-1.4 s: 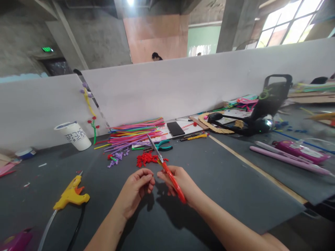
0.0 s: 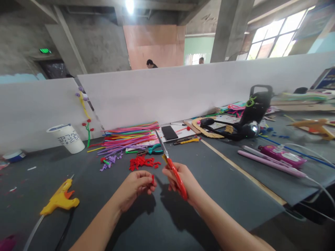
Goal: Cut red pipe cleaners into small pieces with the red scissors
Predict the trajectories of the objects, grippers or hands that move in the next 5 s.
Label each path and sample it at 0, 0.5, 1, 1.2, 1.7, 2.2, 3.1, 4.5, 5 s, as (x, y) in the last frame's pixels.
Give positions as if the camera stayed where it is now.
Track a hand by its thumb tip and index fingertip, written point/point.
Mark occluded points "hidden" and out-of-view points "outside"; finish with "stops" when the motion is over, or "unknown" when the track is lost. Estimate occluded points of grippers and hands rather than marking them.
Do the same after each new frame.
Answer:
red-handled scissors: (170, 162) (158, 172) (165, 187) (165, 201) (169, 208) (171, 196) (158, 171) (156, 174) (162, 190)
small red pipe cleaner piece: (153, 180) (152, 191) (143, 179) (141, 178) (144, 183) (146, 184) (154, 190) (152, 188) (136, 176)
left hand: (154, 179)/(155, 183) (152, 187)/(154, 189) (142, 181)/(141, 183) (138, 183)/(138, 182) (141, 187)/(140, 187) (145, 184)/(146, 185) (155, 190)/(157, 192) (155, 189)/(155, 187) (137, 176)/(133, 177)
right hand: (162, 169)/(166, 174) (151, 183)/(155, 186) (156, 201)/(165, 195) (157, 218)/(169, 207) (161, 224)/(173, 215) (163, 203)/(175, 210) (156, 187)/(157, 187) (152, 186)/(156, 187) (156, 200)/(165, 192)

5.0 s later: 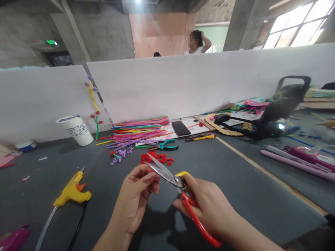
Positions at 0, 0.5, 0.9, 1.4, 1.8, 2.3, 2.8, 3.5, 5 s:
red-handled scissors: (182, 190) (185, 198) (185, 198) (185, 197) (185, 195) (189, 175) (184, 174) (183, 187) (186, 195)
small red pipe cleaner piece: (156, 174) (152, 171) (151, 170) (150, 169) (150, 168) (179, 194) (172, 188) (156, 172) (150, 168)
left hand: (156, 174)/(153, 175) (155, 175)/(153, 173) (155, 175)/(154, 173) (155, 175)/(153, 174) (153, 174)/(152, 173) (178, 198)/(178, 196) (172, 190)/(170, 184) (159, 176)/(157, 177) (152, 173)/(152, 172)
right hand: (177, 201)/(185, 192) (179, 208)/(190, 203) (178, 209)/(190, 204) (178, 208)/(192, 205) (179, 206)/(193, 205) (178, 183)/(179, 187) (172, 183)/(175, 186) (175, 198)/(184, 193) (179, 204)/(195, 204)

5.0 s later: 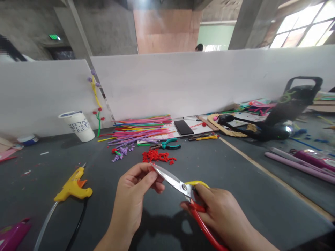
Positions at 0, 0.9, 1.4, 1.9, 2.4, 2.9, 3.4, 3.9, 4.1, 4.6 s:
red-handled scissors: (189, 195) (187, 178) (186, 192) (191, 198) (191, 198) (190, 198) (198, 179) (192, 177) (193, 173) (186, 173)
small red pipe cleaner piece: (153, 167) (182, 195) (155, 168) (157, 169) (156, 168) (155, 168) (179, 190) (182, 200) (180, 197) (179, 189)
left hand: (156, 172)/(156, 171) (184, 196)/(181, 194) (159, 171)/(159, 174) (159, 173)/(159, 171) (160, 171)/(161, 172) (159, 172)/(160, 172) (182, 192)/(181, 196) (183, 197)/(184, 203) (181, 193)/(180, 199) (183, 194)/(179, 192)
right hand: (183, 204)/(198, 205) (184, 191)/(185, 193) (178, 207)/(191, 197) (184, 211)/(197, 206) (184, 208)/(198, 207) (183, 207)/(198, 207) (186, 190)/(186, 192) (180, 190)/(182, 193) (181, 187)/(182, 193) (179, 185)/(180, 188)

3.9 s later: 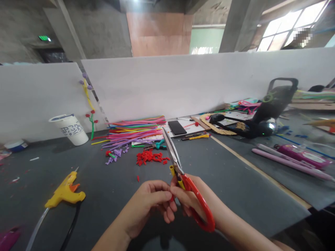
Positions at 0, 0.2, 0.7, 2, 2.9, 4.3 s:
red-handled scissors: (182, 175) (183, 172) (177, 172) (178, 195) (178, 196) (180, 173)
small red pipe cleaner piece: (172, 197) (170, 195) (170, 188) (146, 168) (144, 167) (170, 191)
left hand: (173, 194)/(174, 200) (171, 191)/(170, 196) (174, 192)/(170, 190) (148, 172)/(148, 171) (147, 171)/(145, 171) (172, 193)/(172, 196)
right hand: (170, 188)/(172, 191) (171, 185)/(173, 191) (170, 184)/(171, 186) (172, 205)/(183, 201) (171, 206)/(182, 202) (169, 184)/(170, 187)

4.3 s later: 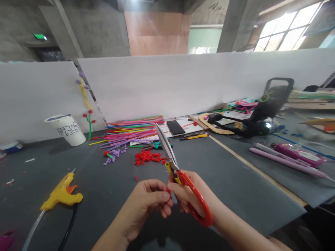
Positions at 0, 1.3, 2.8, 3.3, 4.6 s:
red-handled scissors: (178, 173) (181, 161) (179, 196) (178, 196) (178, 172)
small red pipe cleaner piece: (169, 191) (165, 182) (145, 168) (144, 167) (170, 193)
left hand: (171, 193)/(171, 196) (168, 187)/(165, 190) (145, 173)/(145, 171) (145, 173)/(145, 171) (172, 192)/(171, 194)
right hand: (168, 185)/(169, 187) (168, 173)/(168, 178) (172, 206)/(184, 200) (172, 205)/(184, 200) (170, 184)/(171, 189)

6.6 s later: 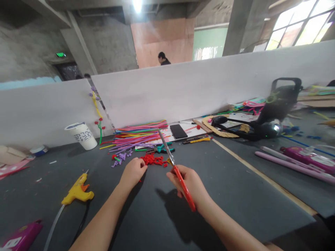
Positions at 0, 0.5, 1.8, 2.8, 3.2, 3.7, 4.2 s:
red-handled scissors: (174, 167) (175, 167) (174, 198) (180, 192) (176, 174) (172, 174) (173, 185)
small red pipe cleaner piece: (145, 165) (156, 171) (147, 173) (155, 177) (166, 188) (166, 189) (148, 173)
left hand: (147, 165)/(146, 161) (157, 172)/(156, 176) (151, 178)/(150, 179) (155, 178)/(157, 181) (165, 182)/(169, 192) (170, 191)/(168, 191) (153, 177)/(151, 176)
right hand: (168, 174)/(174, 179) (169, 177)/(172, 181) (163, 217)/(176, 204) (169, 198)/(179, 204) (166, 183)/(169, 186) (166, 187)/(170, 189) (167, 196)/(176, 191)

